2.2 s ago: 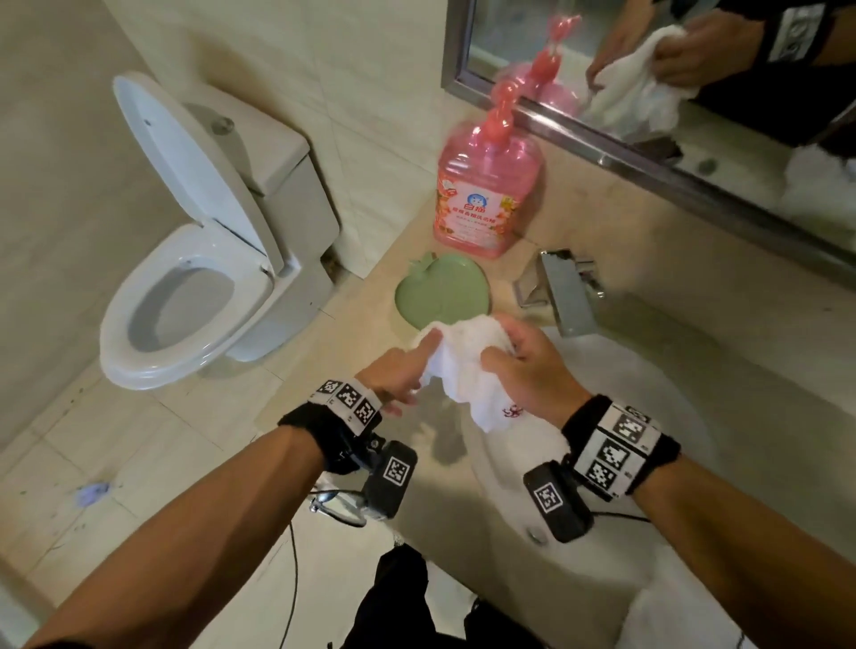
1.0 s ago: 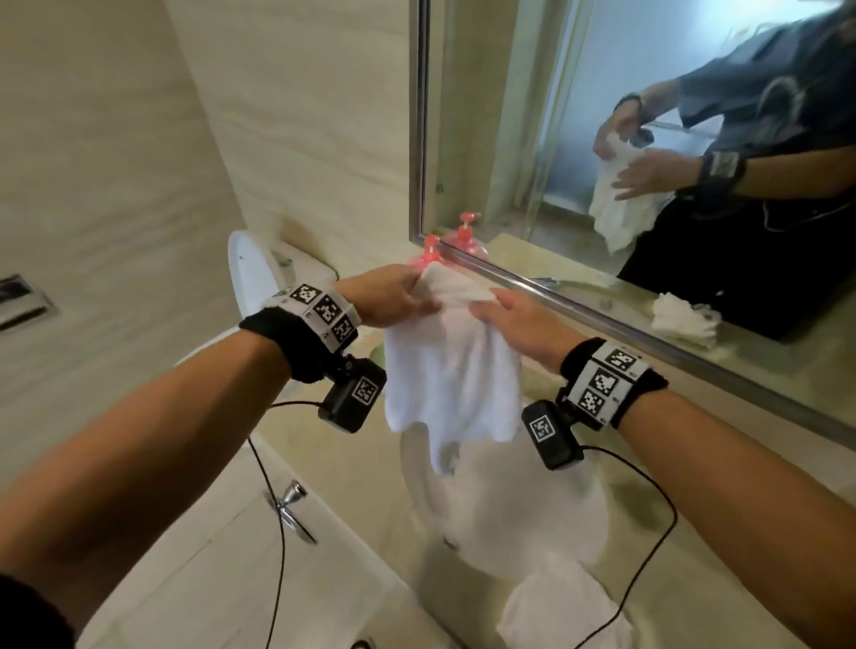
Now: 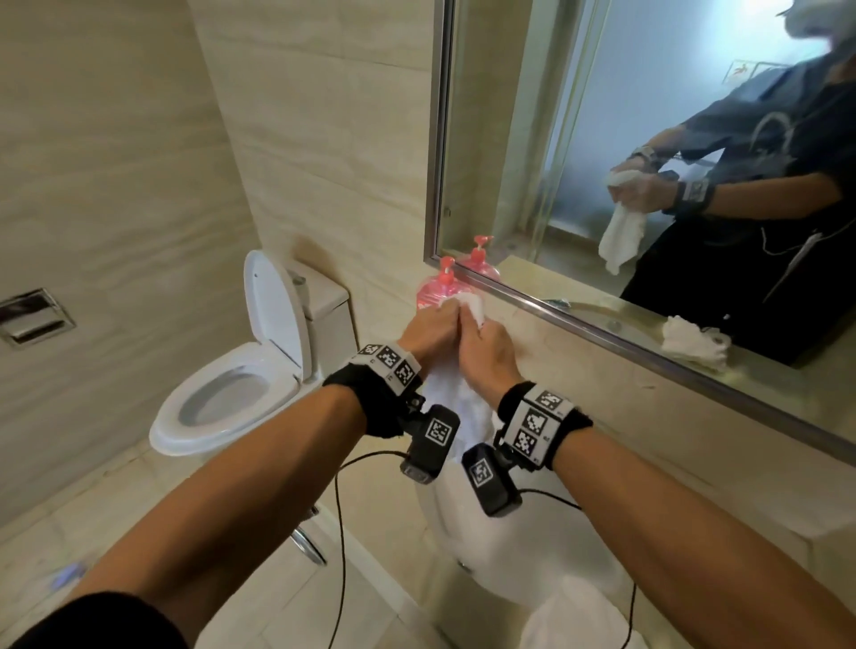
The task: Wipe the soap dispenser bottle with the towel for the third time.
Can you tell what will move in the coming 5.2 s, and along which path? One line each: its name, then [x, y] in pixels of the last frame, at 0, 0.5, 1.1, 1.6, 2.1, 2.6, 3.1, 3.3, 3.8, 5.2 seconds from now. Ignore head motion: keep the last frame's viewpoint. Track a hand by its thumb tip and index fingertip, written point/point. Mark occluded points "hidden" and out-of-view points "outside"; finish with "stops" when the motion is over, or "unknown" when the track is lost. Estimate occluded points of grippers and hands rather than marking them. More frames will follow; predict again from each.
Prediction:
white towel with red embroidery: [452, 377] [444, 380] [436, 384] [441, 405] [446, 380] [447, 371] [443, 357] [450, 355] [442, 369] [454, 377]
left hand: [463, 298]/[475, 318] [418, 298]/[405, 332] [445, 313]/[453, 333] [407, 389]/[396, 388] [451, 318]/[461, 350] [421, 388]/[433, 361] [433, 318]/[439, 347] [454, 317]/[469, 343] [409, 376]/[418, 361] [424, 407]/[417, 347]
right hand: [468, 299]/[466, 314] [471, 369]/[494, 385] [450, 314]/[454, 319] [453, 391]/[460, 375] [460, 314]/[451, 337] [453, 339]/[457, 338] [452, 342]/[454, 350] [457, 318]/[451, 336] [444, 377]/[459, 358] [445, 384]/[483, 346]

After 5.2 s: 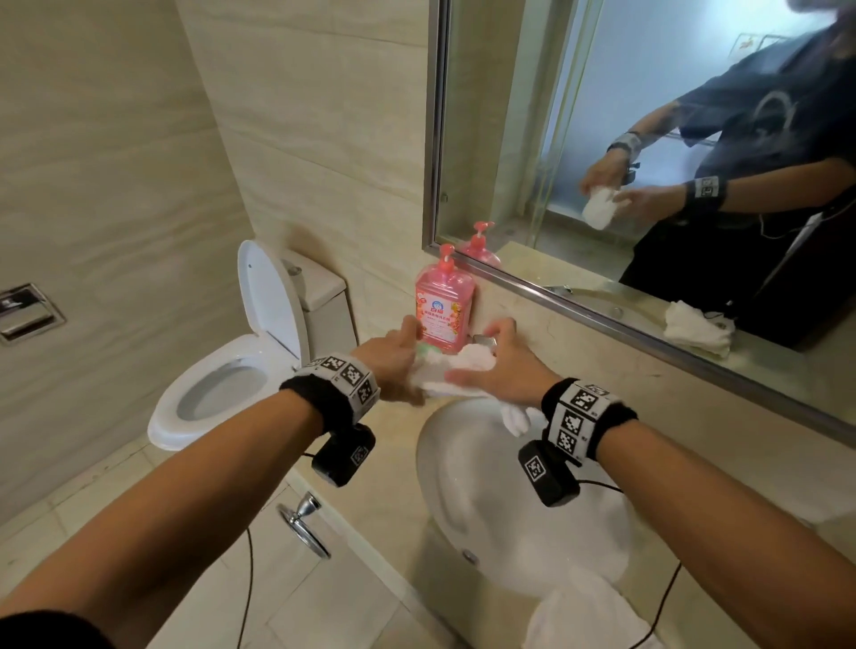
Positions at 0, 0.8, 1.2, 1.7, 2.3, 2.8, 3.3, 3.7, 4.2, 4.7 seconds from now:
white towel with red embroidery: [457, 371] [448, 385] [444, 397] [453, 408] [448, 379] [445, 396] [447, 343] [455, 353] [451, 376] [443, 333]
left hand: [426, 401]/[419, 340] [438, 304]/[448, 337] [449, 307]/[460, 336] [421, 379]/[414, 375] [455, 312]/[464, 340] [414, 379]/[411, 369] [446, 271]/[455, 308] [477, 299]/[481, 323] [414, 358]/[413, 348] [430, 298]/[428, 321]
right hand: [449, 378]/[486, 338] [481, 325]/[485, 351] [458, 300]/[446, 334] [477, 380]/[492, 378] [460, 311]/[449, 325] [468, 389]/[472, 357] [450, 289]/[446, 299] [469, 284]/[464, 313] [478, 376]/[486, 364] [467, 317]/[472, 315]

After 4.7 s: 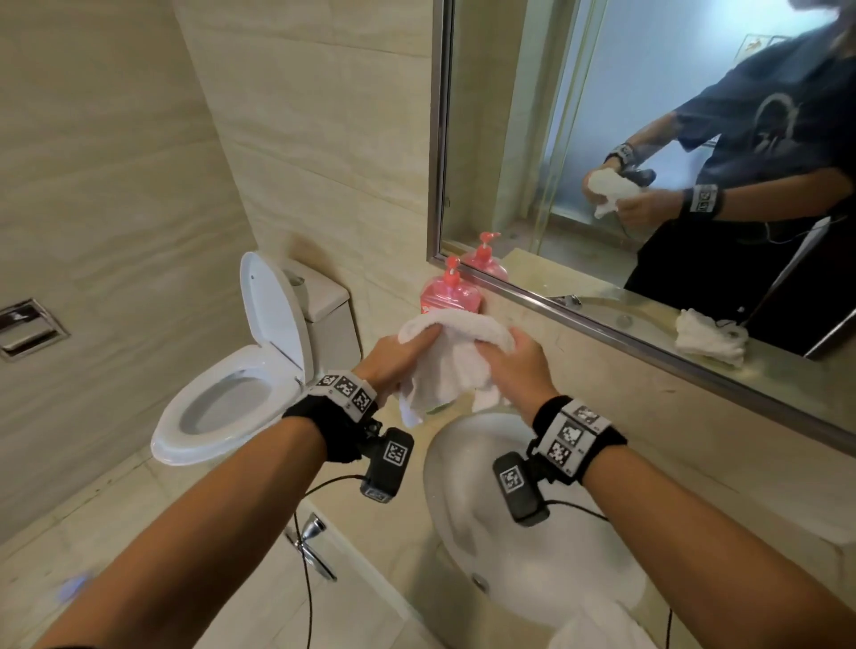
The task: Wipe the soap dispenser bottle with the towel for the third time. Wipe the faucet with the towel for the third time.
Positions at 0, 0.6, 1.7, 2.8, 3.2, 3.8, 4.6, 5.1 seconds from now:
white towel with red embroidery: [451, 356] [443, 365] [502, 421] [484, 429] [508, 430] [503, 433] [491, 429] [507, 431]
left hand: [438, 320]/[435, 342] [443, 328]/[454, 342] [499, 424]/[486, 421] [475, 406]/[473, 417] [506, 409]/[501, 423] [502, 407]/[502, 417] [484, 402]/[484, 404] [505, 413]/[506, 413]
right hand: [476, 339]/[481, 336] [446, 346]/[449, 361] [520, 384]/[507, 376] [494, 411]/[491, 415] [514, 420]/[513, 414] [504, 416]/[511, 416] [495, 416]/[495, 410] [511, 411]/[510, 416]

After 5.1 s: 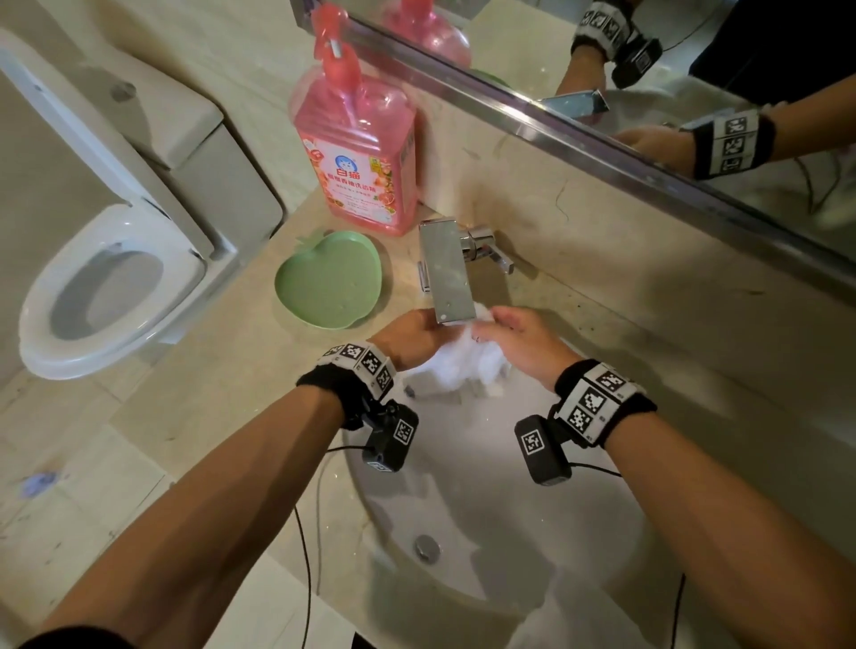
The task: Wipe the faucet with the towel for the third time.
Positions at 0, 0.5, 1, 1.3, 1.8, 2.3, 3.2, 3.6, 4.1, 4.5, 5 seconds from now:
white towel with red embroidery: [464, 357] [436, 363] [463, 362] [479, 344] [435, 349] [463, 345] [467, 362] [469, 344] [436, 359] [462, 345] [449, 349]
left hand: [463, 329]/[465, 322] [432, 317]/[431, 321] [463, 321]/[464, 323] [450, 323]/[460, 318] [414, 326]/[427, 325] [448, 322]/[459, 317] [467, 328]/[475, 317] [449, 335]/[459, 332] [430, 318]/[431, 326] [431, 340]/[432, 331] [416, 291]/[412, 319]
right hand: [472, 327]/[470, 334] [433, 330]/[429, 329] [460, 338]/[459, 342] [484, 321]/[488, 316] [451, 323]/[437, 327] [473, 318]/[467, 325] [457, 338]/[469, 329] [484, 294]/[473, 301] [432, 341]/[436, 346] [476, 291]/[468, 293] [474, 310]/[468, 318]

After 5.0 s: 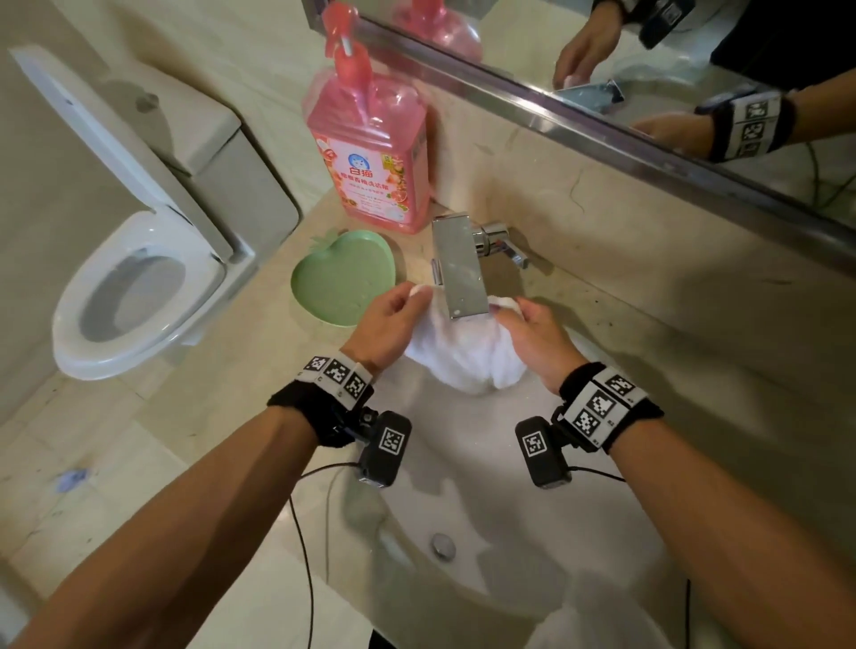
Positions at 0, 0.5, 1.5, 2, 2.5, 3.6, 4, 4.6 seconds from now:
white towel with red embroidery: [464, 345] [432, 357] [453, 366] [459, 366] [470, 352] [486, 355] [477, 349] [505, 348]
left hand: [430, 287]/[427, 315] [383, 295]/[374, 329] [448, 361]/[458, 377] [430, 361]/[437, 337] [429, 332]/[420, 330] [455, 335]/[448, 342] [441, 302]/[432, 314] [470, 318]/[475, 318]
right hand: [490, 306]/[483, 315] [483, 366]/[493, 351] [433, 390]/[440, 334] [499, 354]/[464, 334] [525, 330]/[482, 305] [549, 337]/[532, 328] [551, 295]/[534, 300] [554, 319]/[540, 319]

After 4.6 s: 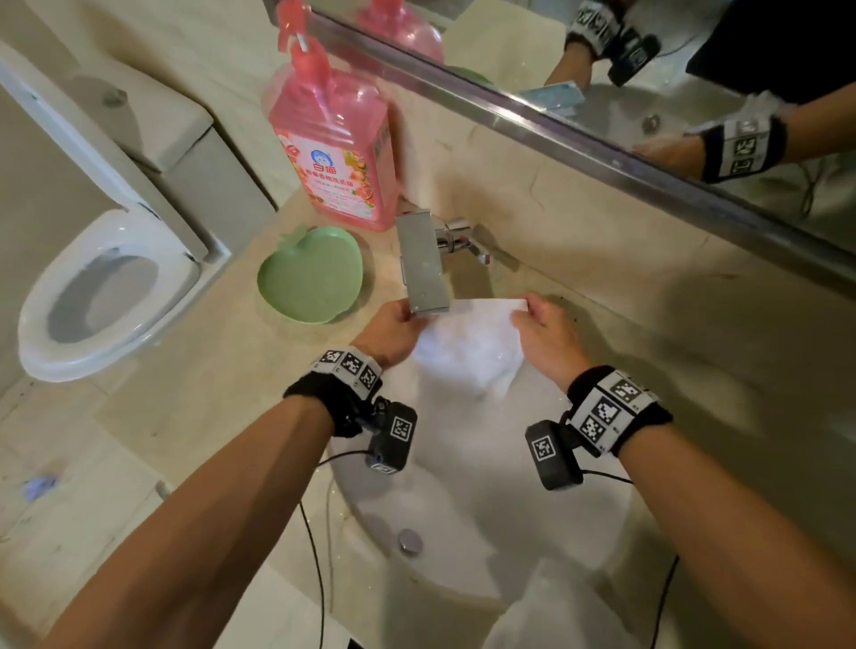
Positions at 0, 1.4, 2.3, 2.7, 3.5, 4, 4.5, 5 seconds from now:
white towel with red embroidery: [469, 343] [459, 342] [429, 344] [471, 332] [393, 347] [458, 336] [417, 334] [397, 343]
left hand: [434, 313]/[441, 313] [454, 314]/[448, 304] [398, 318]/[383, 321] [439, 316]/[438, 301] [364, 345]/[369, 325] [427, 317]/[427, 311] [389, 306]/[380, 311] [367, 319]/[350, 332]
right hand: [516, 313]/[503, 314] [488, 341]/[489, 310] [452, 319]/[452, 310] [492, 303]/[496, 297] [425, 334]/[434, 334] [480, 307]/[481, 309] [451, 340]/[462, 305] [424, 320]/[417, 313]

